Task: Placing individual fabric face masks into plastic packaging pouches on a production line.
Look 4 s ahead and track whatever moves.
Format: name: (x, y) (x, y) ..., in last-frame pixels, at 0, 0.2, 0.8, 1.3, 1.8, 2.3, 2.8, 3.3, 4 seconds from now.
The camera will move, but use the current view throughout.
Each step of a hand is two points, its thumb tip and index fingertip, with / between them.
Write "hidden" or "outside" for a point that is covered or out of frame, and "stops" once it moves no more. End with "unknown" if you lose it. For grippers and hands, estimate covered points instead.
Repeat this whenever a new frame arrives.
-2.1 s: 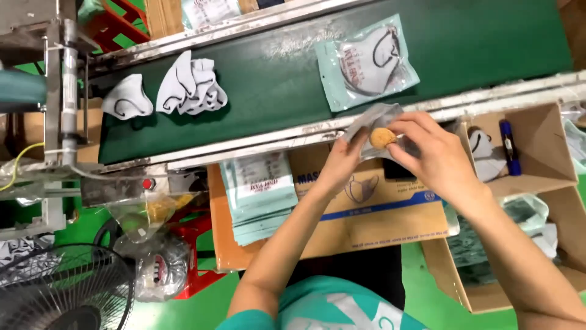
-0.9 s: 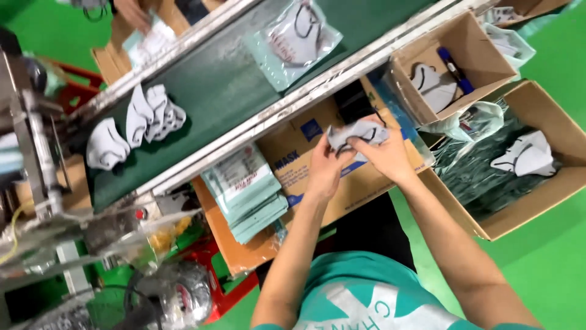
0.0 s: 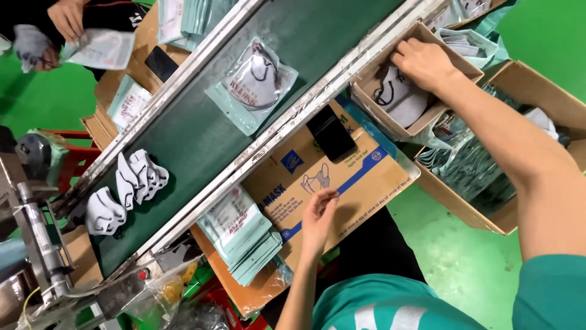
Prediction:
single grey mask with black loops: (403, 92) (396, 92) (393, 81) (390, 86) (387, 94) (380, 106) stops
stack of grey masks: (142, 177) (142, 177) (142, 177) (142, 177) (138, 152) (284, 227) (293, 240) (314, 257) (315, 212)
left hand: (334, 201)/(335, 192) (344, 200)/(345, 191) (351, 205)/(352, 195) (316, 197)/(308, 178) (160, 150)/(155, 141) (291, 234)/(255, 209) (315, 244)/(275, 212) (309, 249)/(301, 241) (324, 225)/(294, 198)
right hand: (407, 65)/(402, 60) (405, 68)/(396, 61) (399, 74)/(408, 39) (399, 68)/(403, 53) (395, 215)/(389, 206) (305, 228)/(290, 194) (309, 250)/(292, 195) (348, 180)/(345, 173) (339, 209)/(322, 177)

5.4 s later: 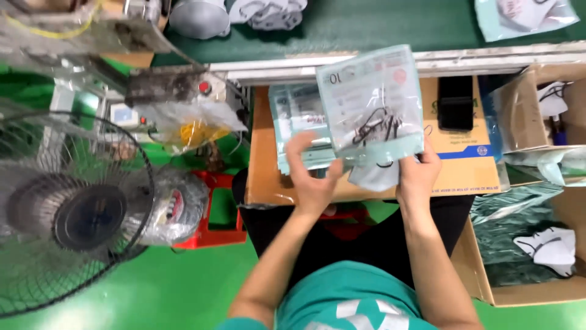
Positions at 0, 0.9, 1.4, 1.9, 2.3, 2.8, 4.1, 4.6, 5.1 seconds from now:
stack of grey masks: (375, 147) (371, 152) (394, 158) (423, 165) (409, 163) (383, 164) outside stops
mint and clear plastic pouch: (371, 105) (368, 149) (385, 199) (416, 159) (405, 156) (384, 156) (564, 38) stops
stack of grey masks: hidden (225, 15) (225, 15) (225, 15) (225, 15) (225, 15) (482, 188) hidden hidden
left hand: (347, 157)/(340, 149) (391, 197)/(397, 188) (379, 186)/(380, 177) (365, 163)/(364, 154) (358, 154)/(358, 153) (370, 165)/(369, 157) unknown
right hand: (398, 141)/(404, 128) (409, 168)/(412, 151) (396, 203)/(401, 195) (444, 148)/(448, 138) (428, 141)/(430, 147) (383, 167)/(388, 165) (395, 164)/(402, 139) (382, 167)/(412, 124) (375, 160)/(390, 133)

